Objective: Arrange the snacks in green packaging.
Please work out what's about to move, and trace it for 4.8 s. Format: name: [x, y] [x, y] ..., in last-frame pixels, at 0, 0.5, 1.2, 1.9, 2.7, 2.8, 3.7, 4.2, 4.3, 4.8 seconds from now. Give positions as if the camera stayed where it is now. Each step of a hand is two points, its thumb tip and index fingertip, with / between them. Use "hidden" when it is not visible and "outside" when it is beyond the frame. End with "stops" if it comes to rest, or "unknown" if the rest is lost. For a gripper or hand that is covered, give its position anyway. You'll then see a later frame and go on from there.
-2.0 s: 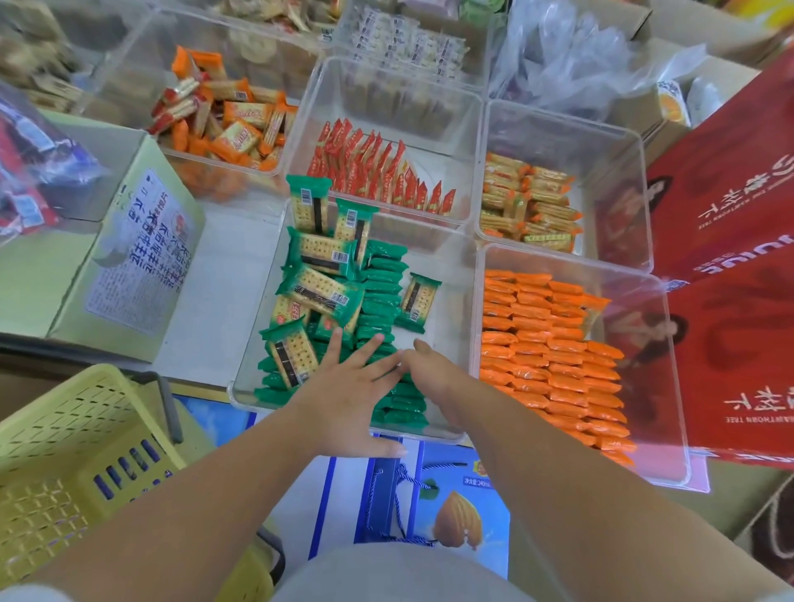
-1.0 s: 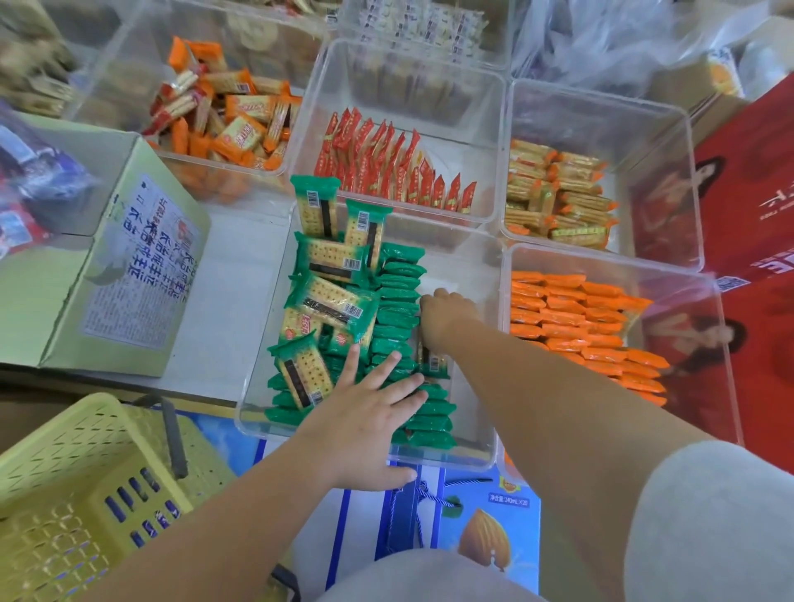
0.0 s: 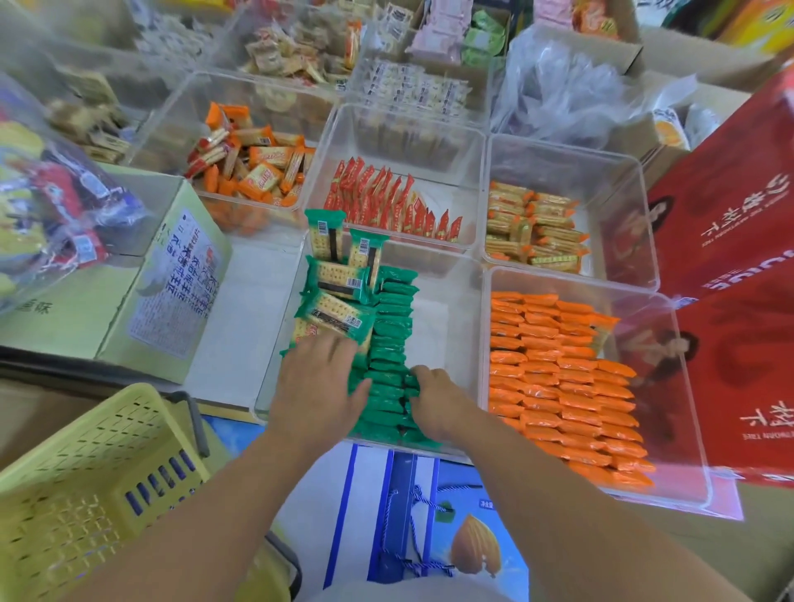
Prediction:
green cracker packet: [322, 374] [335, 375] [453, 347] [437, 367] [424, 369] stops
green cracker packet: [336, 315] [336, 315] [336, 315] [336, 315] [336, 315] [348, 315] [357, 332] [404, 344] [412, 346] [460, 305]
green cracker packet: [304, 331] [304, 331] [304, 331] [304, 331] hidden hidden hidden [372, 353] [377, 356] [375, 345]
green cracker packet: [355, 343] [355, 343] [355, 343] [355, 343] [355, 343] [355, 343] [359, 336] [369, 339] [374, 343] [362, 328]
left hand: [372, 382]/[352, 356] [348, 398]/[322, 327] [457, 345]/[440, 342] [416, 380]/[429, 368] [387, 346]/[332, 291] [386, 334]/[348, 307] [369, 356]/[344, 315] [414, 379]/[387, 295] [419, 384]/[389, 299] [366, 318]/[356, 289]
right hand: [418, 399]/[413, 371] [447, 390]/[433, 378] [446, 406]/[421, 378] [458, 366]/[441, 350] [444, 372]/[435, 370] [442, 369]/[434, 370] [438, 359]/[427, 345] [400, 334]/[395, 317] [408, 339]/[400, 321] [453, 295]/[462, 281]

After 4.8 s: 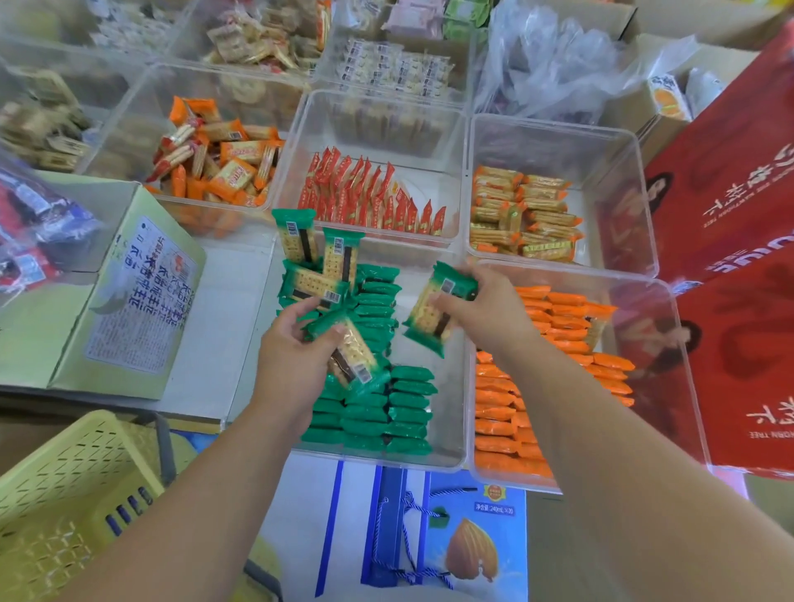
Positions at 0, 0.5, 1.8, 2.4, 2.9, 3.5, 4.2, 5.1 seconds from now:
green cracker packet: [440, 307] [401, 346] hidden hidden [411, 360] stops
green cracker packet: [351, 354] [346, 303] [418, 346] [414, 347] stops
green cracker packet: [335, 338] [330, 295] [420, 334] [416, 335] stops
green cracker packet: [314, 287] [314, 287] [314, 287] [314, 287] [336, 296] [370, 268] [394, 321] [411, 308]
green cracker packet: [341, 257] [341, 257] [341, 257] [341, 257] [341, 257] [365, 240] [398, 316] [412, 302]
left hand: [339, 326]/[325, 296] [349, 300]/[341, 281] [430, 375]/[407, 334] [421, 361]/[422, 317] [342, 312]/[356, 244] [396, 280]/[384, 246] [374, 306]/[356, 273] [299, 259]/[295, 227]
right hand: [433, 295]/[443, 279] [395, 358]/[405, 329] [438, 352]/[442, 301] [433, 348]/[428, 316] [434, 343]/[429, 316] [431, 344]/[427, 315] [373, 313]/[391, 291] [419, 313]/[423, 298]

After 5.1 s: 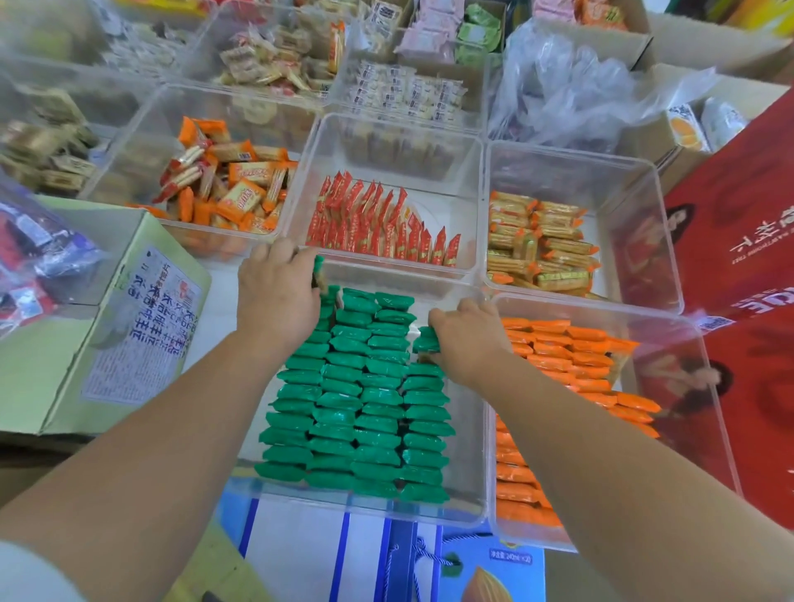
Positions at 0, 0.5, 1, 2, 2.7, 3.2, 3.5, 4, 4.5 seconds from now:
green cracker packet: [318, 276] [390, 296] [436, 340] hidden [426, 333] hidden hidden hidden hidden
green cracker packet: [395, 302] [395, 302] [395, 302] [394, 302] [414, 298] [420, 320] [419, 321] [417, 325] [428, 322]
left hand: [311, 291]/[308, 257] [393, 302]/[390, 288] [415, 332]/[426, 335] [406, 359]/[382, 306] [406, 359]/[380, 312] [405, 359]/[379, 310] [396, 345]/[372, 298] [377, 319]/[368, 293] [317, 346]/[286, 301]
right hand: [434, 347]/[438, 331] [432, 364]/[419, 334] [449, 367]/[445, 361] [405, 298]/[404, 297] [447, 305]/[432, 298] [437, 330]/[423, 317] [430, 331]/[420, 320] [416, 314]/[414, 322] [430, 320]/[448, 317]

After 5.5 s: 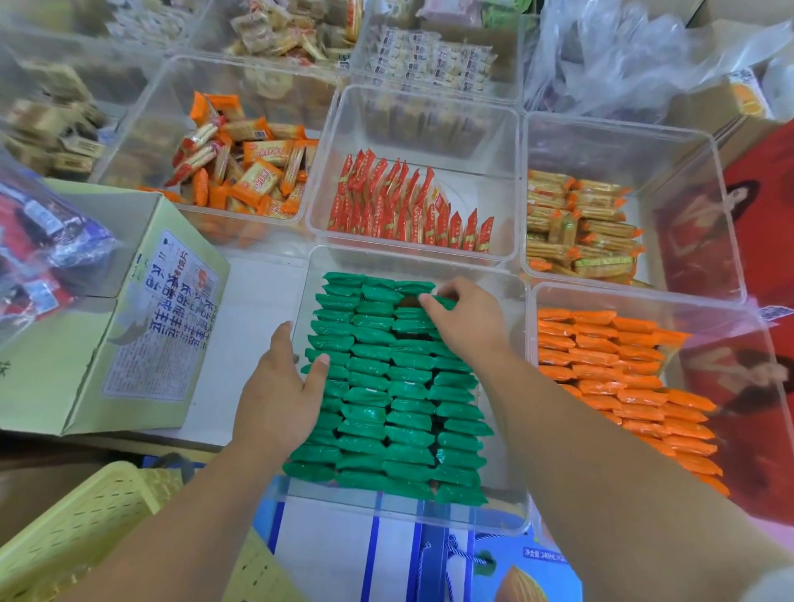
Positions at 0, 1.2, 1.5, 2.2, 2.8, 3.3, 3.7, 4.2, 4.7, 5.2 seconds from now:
green cracker packet: [440, 303] hidden hidden hidden hidden [458, 306] stops
left hand: [322, 355]/[287, 321] [398, 320]/[380, 286] [395, 322]/[374, 282] [395, 325]/[378, 280] [431, 352]/[402, 311] [431, 355]/[422, 287] [429, 343]/[408, 290] [317, 388]/[272, 341] [302, 386]/[275, 347] [301, 385]/[277, 348]
right hand: [424, 293]/[437, 294] [395, 339]/[391, 290] [390, 340]/[372, 284] [390, 318]/[389, 320] [421, 290]/[410, 305] [467, 316]/[493, 293] [473, 352]/[448, 359] [477, 391]/[467, 410] [474, 370]/[438, 395] [478, 300]/[462, 308]

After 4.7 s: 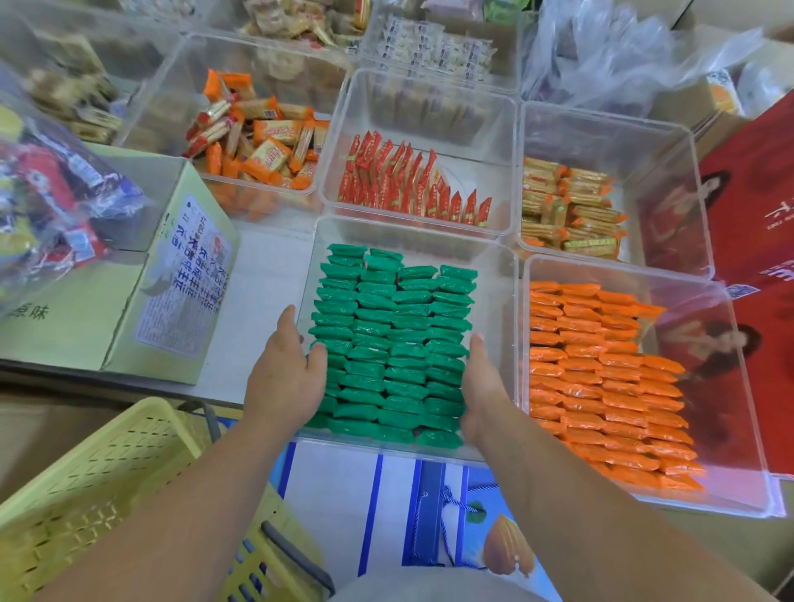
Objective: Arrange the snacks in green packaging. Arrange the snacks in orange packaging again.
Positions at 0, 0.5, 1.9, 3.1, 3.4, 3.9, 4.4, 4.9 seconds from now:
left hand: [316, 341]/[290, 306] [315, 340]/[292, 307] [307, 343]/[293, 308] [587, 438]/[546, 368] [570, 439]/[526, 374] [570, 444]/[531, 375] [562, 446]/[536, 374] [567, 407]/[527, 336]
right hand: [472, 332]/[437, 357] [476, 270]/[461, 280] [353, 267]/[350, 242] [698, 373]/[703, 353] [684, 367]/[668, 363] [657, 368]/[637, 360] [664, 378]/[619, 390] [669, 333]/[655, 339]

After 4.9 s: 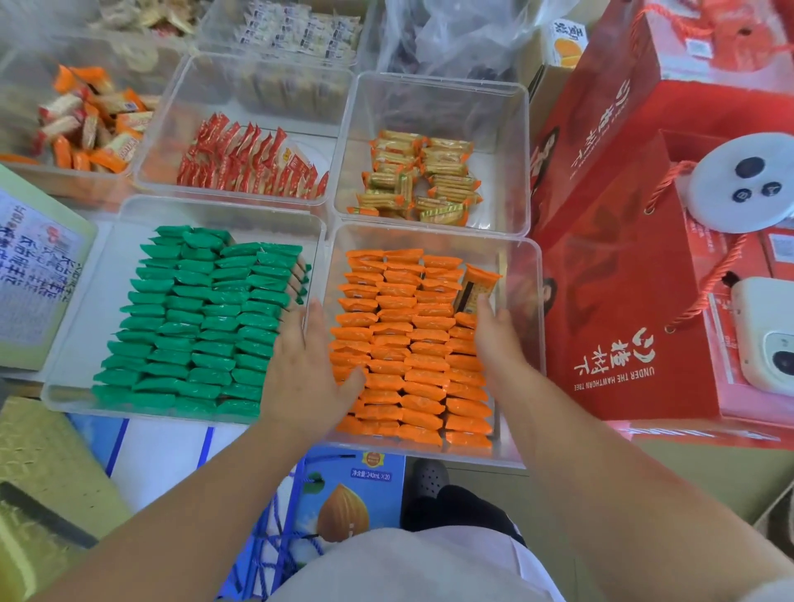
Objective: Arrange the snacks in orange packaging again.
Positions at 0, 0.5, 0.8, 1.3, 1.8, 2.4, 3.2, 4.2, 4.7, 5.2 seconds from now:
orange cracker packet: [475, 289] [469, 287] [469, 287] [463, 310] hidden hidden hidden hidden hidden hidden
orange cracker packet: [443, 262] [443, 262] [443, 262] [443, 262] [434, 262] [462, 260] [438, 271] [455, 291] stops
left hand: [359, 369]/[309, 299] [404, 304]/[390, 245] [412, 295]/[395, 243] [445, 313]/[436, 261] [462, 340]/[465, 300] [462, 346]/[460, 304] [460, 347]/[463, 297] [453, 348]/[443, 277] [400, 253]/[405, 239] [392, 260]/[398, 263]
right hand: [484, 292]/[493, 301] [473, 281]/[503, 256] [464, 273]/[477, 266] [471, 298]/[463, 282] [435, 254]/[451, 267] [480, 258]/[476, 264] [441, 266]/[445, 258] [465, 278]/[450, 289] stops

